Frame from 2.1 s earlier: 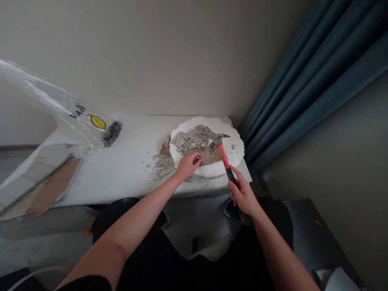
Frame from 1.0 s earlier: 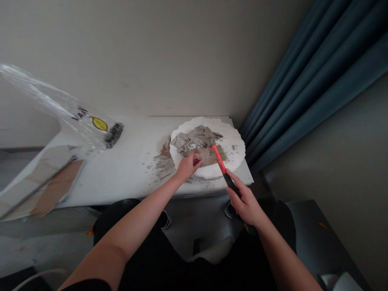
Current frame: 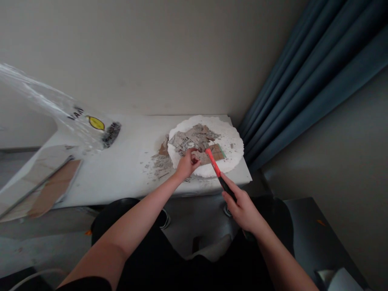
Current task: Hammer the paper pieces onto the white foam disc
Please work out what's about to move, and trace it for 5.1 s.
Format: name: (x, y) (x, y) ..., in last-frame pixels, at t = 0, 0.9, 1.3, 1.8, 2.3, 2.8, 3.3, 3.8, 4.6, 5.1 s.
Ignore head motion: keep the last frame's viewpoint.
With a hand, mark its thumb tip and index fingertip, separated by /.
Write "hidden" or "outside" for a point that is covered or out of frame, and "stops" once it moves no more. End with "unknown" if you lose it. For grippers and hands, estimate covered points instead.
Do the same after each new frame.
claw hammer with red and black handle: (221, 180) (221, 181) (221, 182) (223, 181) (249, 170) (236, 173) (235, 174) (234, 174) (221, 182) (222, 181)
left hand: (200, 163)/(197, 152) (201, 163)/(198, 152) (194, 162)/(195, 149) (197, 152)/(198, 146) (219, 153)/(220, 156) (202, 158)/(202, 155) (203, 158)/(202, 160) (203, 158)/(203, 160) (204, 161)/(200, 152) (204, 161)/(200, 152)
right hand: (224, 195)/(222, 174) (224, 197)/(220, 175) (224, 197)/(221, 176) (226, 195)/(223, 176) (247, 179)/(252, 164) (235, 184)/(237, 168) (234, 184)/(236, 169) (233, 184)/(235, 169) (224, 195)/(221, 176) (225, 197)/(222, 176)

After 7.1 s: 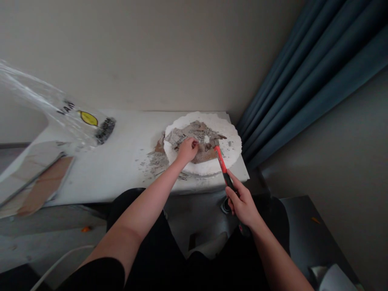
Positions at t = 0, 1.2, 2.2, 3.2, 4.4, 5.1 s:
claw hammer with red and black handle: (227, 176) (232, 174) (232, 174) hidden (218, 181) (232, 172)
left hand: (197, 145)/(199, 144) (200, 154)/(199, 153) (201, 156)/(199, 155) (202, 158)/(198, 149) (194, 157)/(195, 145) (204, 145)/(203, 146)

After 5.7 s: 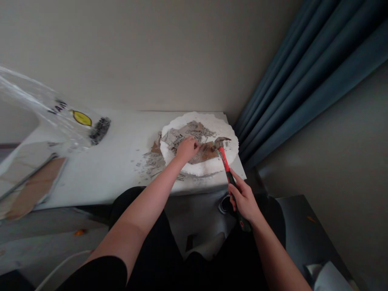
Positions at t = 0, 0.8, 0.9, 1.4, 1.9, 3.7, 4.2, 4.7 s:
claw hammer with red and black handle: (229, 175) (228, 175) (228, 175) (228, 175) (227, 175) (219, 179) (219, 179) (217, 182)
left hand: (199, 146)/(197, 147) (197, 153)/(199, 153) (199, 153)/(200, 153) (202, 154)/(202, 153) (199, 155)/(199, 155) (200, 158)/(197, 148) stops
right hand: (229, 184)/(230, 169) (227, 186)/(228, 170) (227, 185)/(228, 170) (226, 185)/(228, 171) (226, 186)/(227, 171) (222, 197)/(219, 176) stops

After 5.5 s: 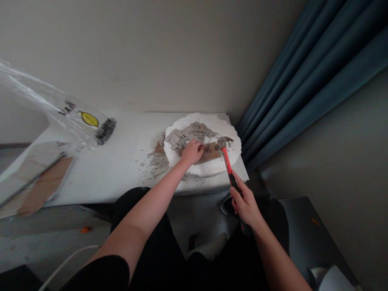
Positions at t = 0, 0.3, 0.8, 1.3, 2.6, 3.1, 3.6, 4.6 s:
claw hammer with red and black handle: (231, 175) (236, 175) (231, 177) (231, 177) (231, 178) (229, 175) (222, 180) hidden
left hand: (204, 148)/(204, 148) (205, 149)/(206, 151) (208, 150)/(208, 151) (203, 149)/(203, 147) (204, 156)/(203, 156) (204, 157)/(203, 151) (204, 159)/(201, 149) (200, 148)/(203, 144)
right hand: (231, 189)/(232, 173) (235, 185)/(237, 171) (230, 188)/(232, 173) (230, 188)/(231, 173) (230, 188)/(231, 173) (229, 191)/(229, 174) (224, 196)/(223, 177) unknown

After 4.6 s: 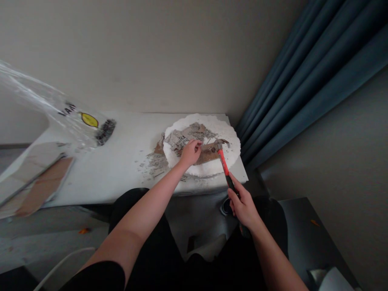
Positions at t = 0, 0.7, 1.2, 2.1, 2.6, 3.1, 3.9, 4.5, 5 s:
claw hammer with red and black handle: hidden (237, 173) (233, 174) (232, 174) (232, 174) (221, 180) stops
left hand: (199, 148)/(202, 144) (206, 139)/(206, 138) (202, 158)/(201, 158) (205, 157)/(203, 157) (204, 158)/(204, 156) (205, 159)/(202, 146) stops

